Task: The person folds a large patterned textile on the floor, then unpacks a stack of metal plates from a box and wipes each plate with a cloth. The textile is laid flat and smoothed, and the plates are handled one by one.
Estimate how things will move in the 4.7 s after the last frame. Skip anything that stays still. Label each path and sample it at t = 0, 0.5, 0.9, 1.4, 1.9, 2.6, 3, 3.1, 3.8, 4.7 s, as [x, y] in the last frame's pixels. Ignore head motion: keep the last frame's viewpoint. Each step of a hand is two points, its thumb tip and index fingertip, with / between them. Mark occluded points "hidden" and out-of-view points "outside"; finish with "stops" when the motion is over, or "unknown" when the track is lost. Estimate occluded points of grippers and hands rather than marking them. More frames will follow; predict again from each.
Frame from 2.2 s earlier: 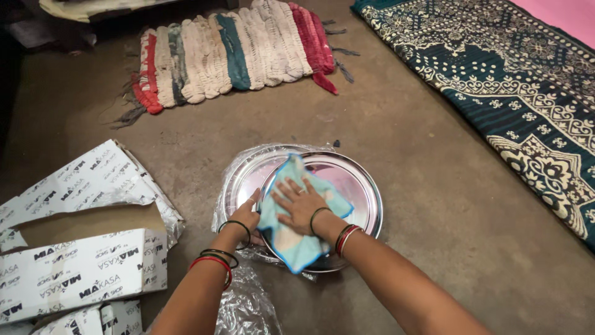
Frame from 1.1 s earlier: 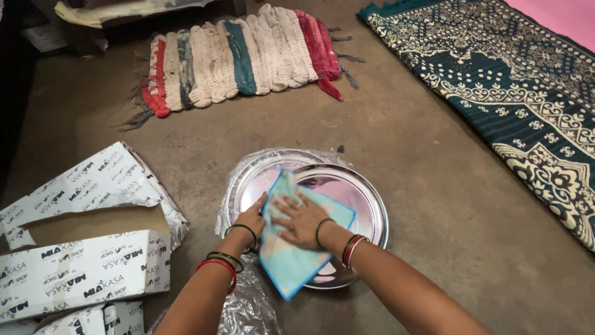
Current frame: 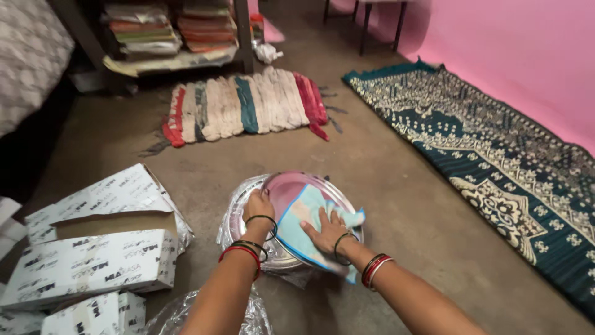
round steel plate: [309, 221] [276, 103] [274, 96] [295, 222] [302, 238] [310, 259] [315, 265] [317, 268] [312, 268] [310, 264]
light blue wiping cloth: [318, 228] [298, 116] [291, 112] [326, 232] [312, 257] [334, 227] [306, 277] [289, 270] [340, 263] [335, 242]
left hand: [266, 191]/[263, 193] [201, 69]/[204, 76] [192, 64]/[196, 68] [251, 227]/[249, 220] [257, 250]/[246, 237] [262, 259]/[256, 249] [260, 257]/[261, 249] [256, 256]/[264, 252] [261, 255]/[268, 259] [260, 251]/[268, 258]
right hand: [303, 225]/[324, 206] [294, 116]/[306, 106] [287, 115]/[304, 96] [330, 237]/[327, 219] [303, 276]/[306, 247] [317, 232]/[322, 215] [286, 298]/[293, 268] [274, 290]/[272, 261] [321, 272]/[341, 252] [317, 250]/[325, 229]

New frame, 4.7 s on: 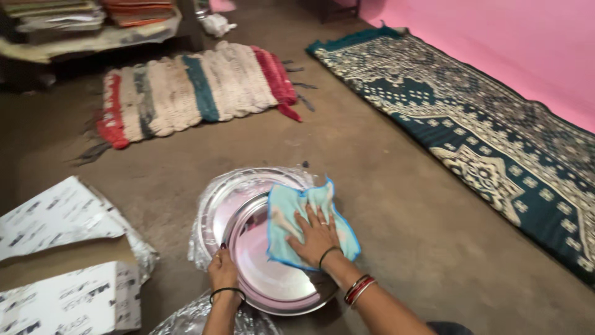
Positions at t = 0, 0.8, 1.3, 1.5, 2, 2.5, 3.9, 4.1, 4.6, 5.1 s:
round steel plate: [284, 252] [466, 246] [508, 268] [510, 268] [480, 245] [434, 217] [279, 244] [271, 248] [270, 244] [266, 241]
light blue wiping cloth: [309, 225] [496, 243] [542, 269] [546, 271] [513, 244] [460, 209] [242, 235] [271, 214] [253, 259] [275, 209]
left hand: [224, 247]/[236, 254] [405, 214]/[410, 227] [447, 222]/[451, 233] [450, 218]/[455, 228] [423, 202]/[428, 213] [370, 191]/[379, 200] [213, 257]/[228, 255] [212, 260]/[224, 259] [203, 260]/[224, 256] [210, 258]/[222, 255]
right hand: [290, 238]/[296, 212] outside outside outside outside [524, 221]/[533, 201] [230, 250]/[224, 229] [256, 224]/[256, 203] [241, 290]/[229, 263] [255, 221]/[258, 200]

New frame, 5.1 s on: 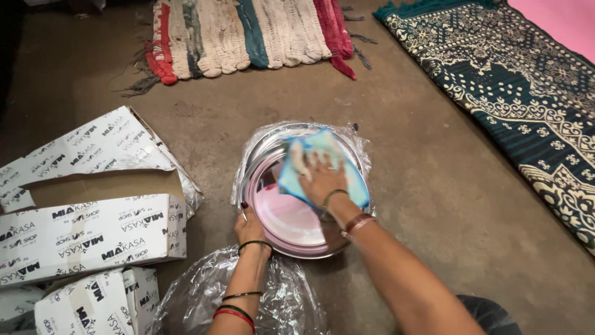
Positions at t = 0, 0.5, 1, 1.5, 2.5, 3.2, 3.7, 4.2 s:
round steel plate: [304, 201] [310, 203] [313, 207] [319, 208] [321, 206] [320, 208] [323, 208] [316, 205]
light blue wiping cloth: [323, 170] [299, 221] [334, 170] [301, 172] [299, 173] [287, 199] [292, 209] [352, 175]
left hand: [246, 205]/[257, 205] [243, 203]/[260, 204] [247, 201]/[261, 207] [251, 199]/[265, 209] [251, 196]/[262, 205] [252, 200]/[266, 204] [255, 195]/[264, 204] [249, 194]/[262, 209]
right hand: [300, 179]/[306, 157] [282, 245]/[275, 216] [312, 179]/[319, 157] [275, 184]/[286, 156] [295, 194]/[279, 177] [291, 216]/[271, 203] [292, 234]/[276, 216] [332, 188]/[341, 166]

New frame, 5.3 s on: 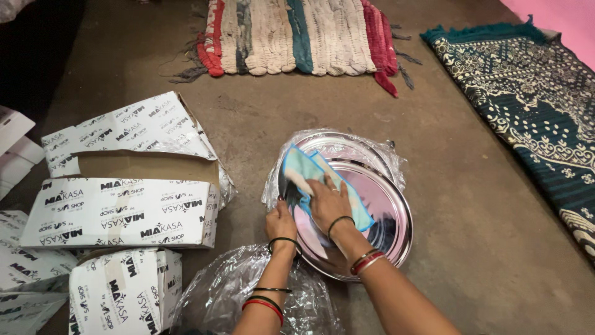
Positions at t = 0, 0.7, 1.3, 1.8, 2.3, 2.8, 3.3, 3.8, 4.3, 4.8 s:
round steel plate: [347, 220] [348, 220] [340, 220] [337, 214] [330, 214] [328, 212] [329, 206] [325, 208] [327, 209] [330, 214]
light blue wiping cloth: [323, 186] [363, 187] [321, 229] [314, 217] [374, 209] [317, 234] [319, 229] [361, 237] [302, 199] [373, 198]
left hand: [279, 200]/[288, 215] [280, 200]/[289, 208] [274, 194]/[294, 205] [267, 195]/[290, 197] [263, 196]/[281, 215] [264, 199]/[280, 200] [266, 199]/[281, 201] [264, 199]/[277, 202] [262, 201]/[276, 205] [268, 201]/[280, 215]
right hand: [312, 200]/[305, 183] [336, 186]/[349, 169] [313, 250]/[302, 229] [313, 237]/[300, 216] [358, 222]/[357, 204] [328, 256]/[305, 237] [322, 250]/[300, 230] [378, 261]/[352, 247] [301, 218]/[284, 196] [354, 209]/[372, 192]

